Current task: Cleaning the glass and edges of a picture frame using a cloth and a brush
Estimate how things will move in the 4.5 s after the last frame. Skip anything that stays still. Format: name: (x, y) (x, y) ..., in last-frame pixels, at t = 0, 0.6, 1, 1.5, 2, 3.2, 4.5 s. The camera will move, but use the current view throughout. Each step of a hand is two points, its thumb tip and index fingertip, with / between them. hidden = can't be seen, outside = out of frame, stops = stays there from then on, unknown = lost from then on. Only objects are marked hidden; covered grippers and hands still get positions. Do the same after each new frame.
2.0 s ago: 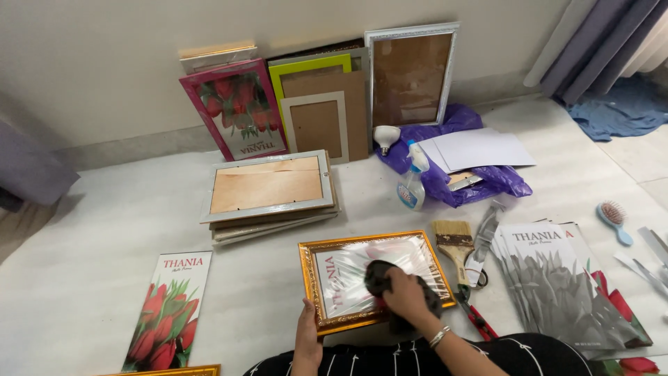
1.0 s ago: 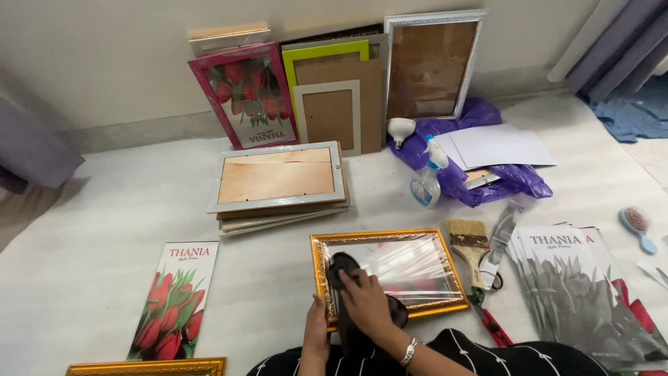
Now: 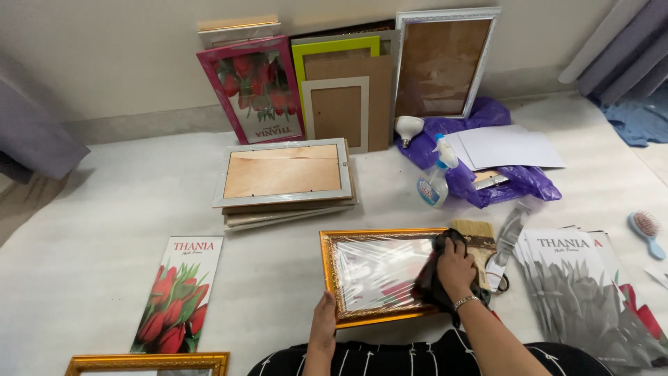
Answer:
gold picture frame with red tulip print: (391, 276) (400, 275) (399, 277) (394, 274) (380, 268) (378, 265) (386, 266)
black cleaning cloth: (444, 272) (379, 290) (402, 294) (436, 297) (351, 315) (412, 247) (343, 299)
left hand: (326, 290)/(345, 287) (330, 289)/(347, 286) (328, 290)/(346, 286) (320, 290)/(342, 287) (304, 288)/(329, 286) (310, 283)/(331, 279) (297, 294)/(325, 294)
right hand: (444, 257)/(448, 240) (378, 287)/(367, 264) (391, 296)/(383, 273) (451, 303)/(432, 287) (346, 317)/(336, 309) (401, 229)/(400, 217) (329, 319)/(320, 294)

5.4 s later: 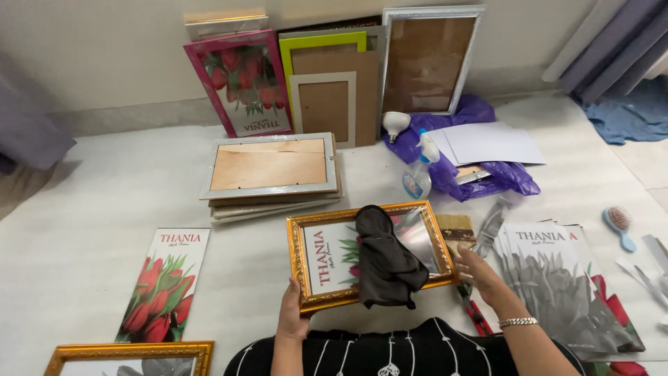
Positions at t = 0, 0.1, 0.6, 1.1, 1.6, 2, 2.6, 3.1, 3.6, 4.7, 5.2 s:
gold picture frame with red tulip print: (372, 256) (378, 257) (387, 263) (386, 264) (385, 260) (385, 260) (387, 262) (382, 263) stops
black cleaning cloth: (387, 259) (387, 259) (387, 259) (387, 259) (380, 276) (376, 272) (336, 291) (426, 281) (428, 246) (328, 259) (325, 298)
left hand: (290, 279)/(313, 270) (292, 280)/(313, 269) (296, 267)/(307, 274) (342, 264)/(324, 251) (387, 281)/(375, 269) (392, 269)/(377, 257) (326, 297)/(326, 287) (443, 286)/(440, 272) (439, 241)/(436, 224) (339, 245)/(331, 233) (332, 293)/(325, 279)
right hand: (461, 248)/(458, 253) (471, 242)/(445, 255) (461, 254)/(447, 267) (451, 248)/(440, 259) (452, 246)/(439, 261) (451, 242)/(437, 257) (453, 243)/(435, 253) (450, 246)/(437, 262) (452, 246)/(439, 251) (450, 238)/(439, 251) (449, 239)/(439, 251)

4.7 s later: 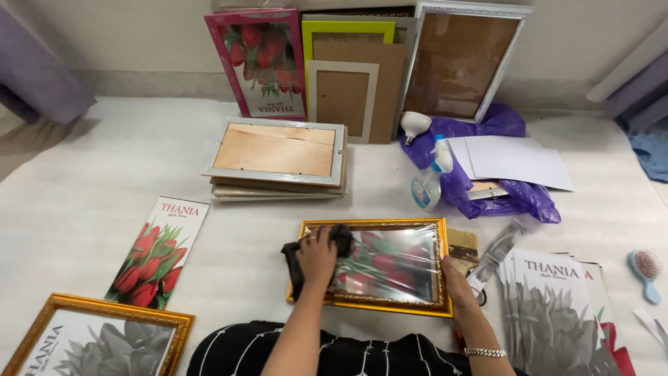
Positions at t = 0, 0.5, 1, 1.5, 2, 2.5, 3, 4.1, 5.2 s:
black cleaning cloth: (315, 256) (305, 295) (332, 270) (328, 250) (370, 262) (395, 291) (400, 276) (320, 266) (393, 296)
left hand: (333, 243)/(327, 229) (319, 290)/(313, 274) (354, 268)/(342, 249) (345, 241)/(340, 224) (391, 253)/(387, 237) (419, 296)/(418, 279) (431, 285)/(427, 266) (341, 250)/(334, 243) (415, 299)/(416, 282)

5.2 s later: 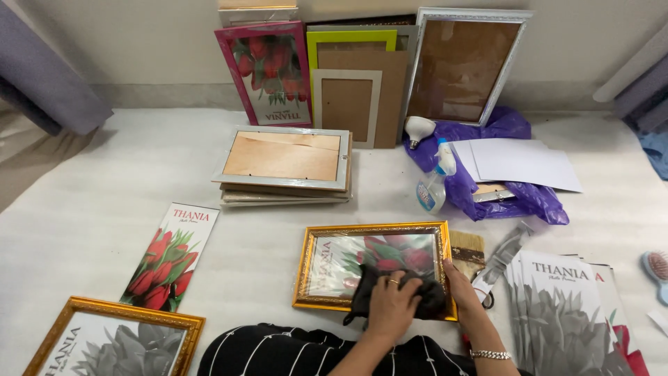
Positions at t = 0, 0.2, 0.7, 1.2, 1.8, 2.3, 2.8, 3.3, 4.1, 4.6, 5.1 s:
black cleaning cloth: (396, 295) (317, 289) (411, 313) (343, 309) (332, 301) (385, 301) (428, 254) (425, 279) (335, 237) (386, 234) (314, 244)
left hand: (417, 298)/(418, 281) (335, 284)/(332, 268) (430, 323)/(433, 311) (357, 312)/(364, 301) (341, 305)/(354, 299) (400, 309)/(411, 300) (448, 243)/(451, 230) (442, 281)/(441, 262) (343, 230)/(341, 220) (401, 226)/(398, 216) (320, 234)/(313, 225)
right hand: (448, 261)/(434, 270) (449, 260)/(433, 268) (446, 259)/(432, 270) (447, 259)/(433, 269) (447, 262)/(432, 269) (473, 255)/(431, 267) (479, 257)/(444, 249) (485, 256)/(447, 259) (476, 253)/(425, 260) (450, 259)/(432, 265) (446, 261)/(433, 263)

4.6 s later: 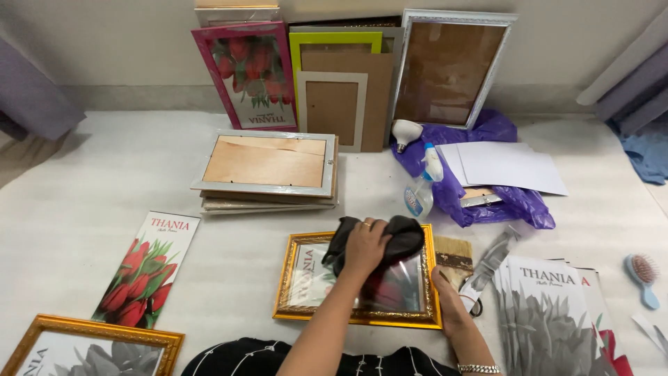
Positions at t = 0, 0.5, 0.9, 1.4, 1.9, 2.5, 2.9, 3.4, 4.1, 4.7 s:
black cleaning cloth: (373, 243) (299, 253) (294, 295) (289, 294) (293, 253) (312, 312) (389, 332) (238, 297) (328, 313) (341, 318)
left hand: (388, 235)/(384, 225) (306, 243)/(298, 233) (298, 284)/(285, 274) (292, 287)/(284, 276) (298, 245)/(289, 227) (319, 308)/(305, 297) (395, 331)/(400, 313) (266, 302)/(249, 281) (330, 334)/(329, 307) (329, 330)/(343, 315)

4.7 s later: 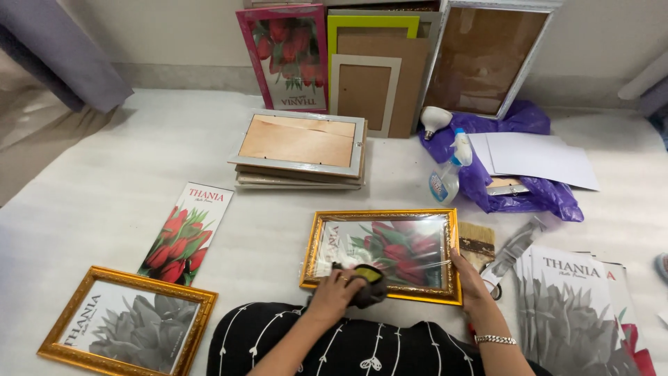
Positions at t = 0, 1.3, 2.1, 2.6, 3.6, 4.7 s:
black cleaning cloth: (360, 286) (364, 228) (312, 280) (399, 245) (417, 282) (316, 234)
left hand: (348, 297)/(363, 284) (376, 210)/(381, 203) (317, 273)/(307, 263) (416, 238)/(405, 221) (428, 287)/(425, 270) (327, 231)/(322, 217)

